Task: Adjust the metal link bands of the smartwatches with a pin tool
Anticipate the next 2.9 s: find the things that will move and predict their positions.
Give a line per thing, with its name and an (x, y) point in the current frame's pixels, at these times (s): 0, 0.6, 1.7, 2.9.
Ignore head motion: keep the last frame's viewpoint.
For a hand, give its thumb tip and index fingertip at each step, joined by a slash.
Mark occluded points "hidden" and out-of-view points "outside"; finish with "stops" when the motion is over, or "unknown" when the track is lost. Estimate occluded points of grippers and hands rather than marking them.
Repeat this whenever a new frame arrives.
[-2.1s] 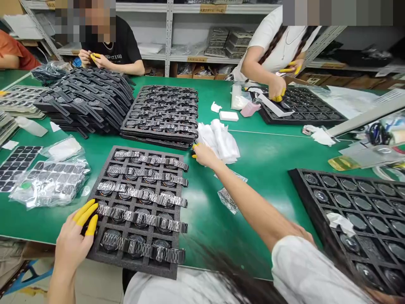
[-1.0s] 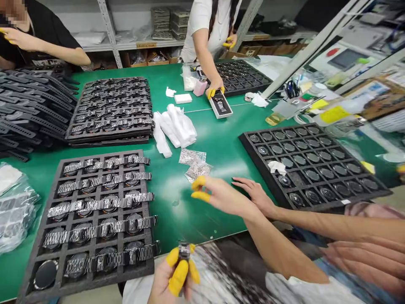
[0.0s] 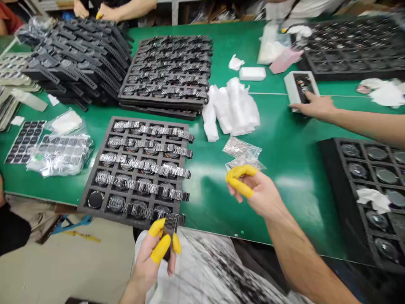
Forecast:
black metal link band: (170, 230) (170, 230) (240, 237) (179, 220)
round black smartwatch body: (96, 199) (96, 199) (95, 203) (181, 209)
left hand: (168, 236)/(176, 227) (166, 233)/(175, 219) (97, 209)/(101, 200) (172, 212)/(188, 196)
right hand: (226, 179)/(230, 180) (180, 236)/(180, 220) (241, 236)/(235, 240) (178, 220)/(185, 231)

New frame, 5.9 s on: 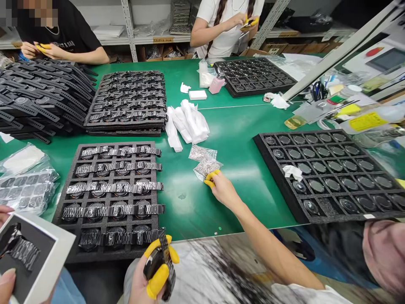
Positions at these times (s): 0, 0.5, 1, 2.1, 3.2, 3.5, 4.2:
black metal link band: hidden (166, 260) (165, 233) (153, 244) (159, 256) (158, 260) (145, 245)
round black smartwatch body: hidden (154, 264) (157, 255) (146, 256) (151, 251) (150, 254) (131, 258)
right hand: (211, 181)/(208, 183) (209, 180)/(210, 182) (173, 234)/(171, 234) (180, 238)/(174, 245) (161, 256)/(164, 263) (160, 260)/(168, 268) (153, 248)/(137, 248)

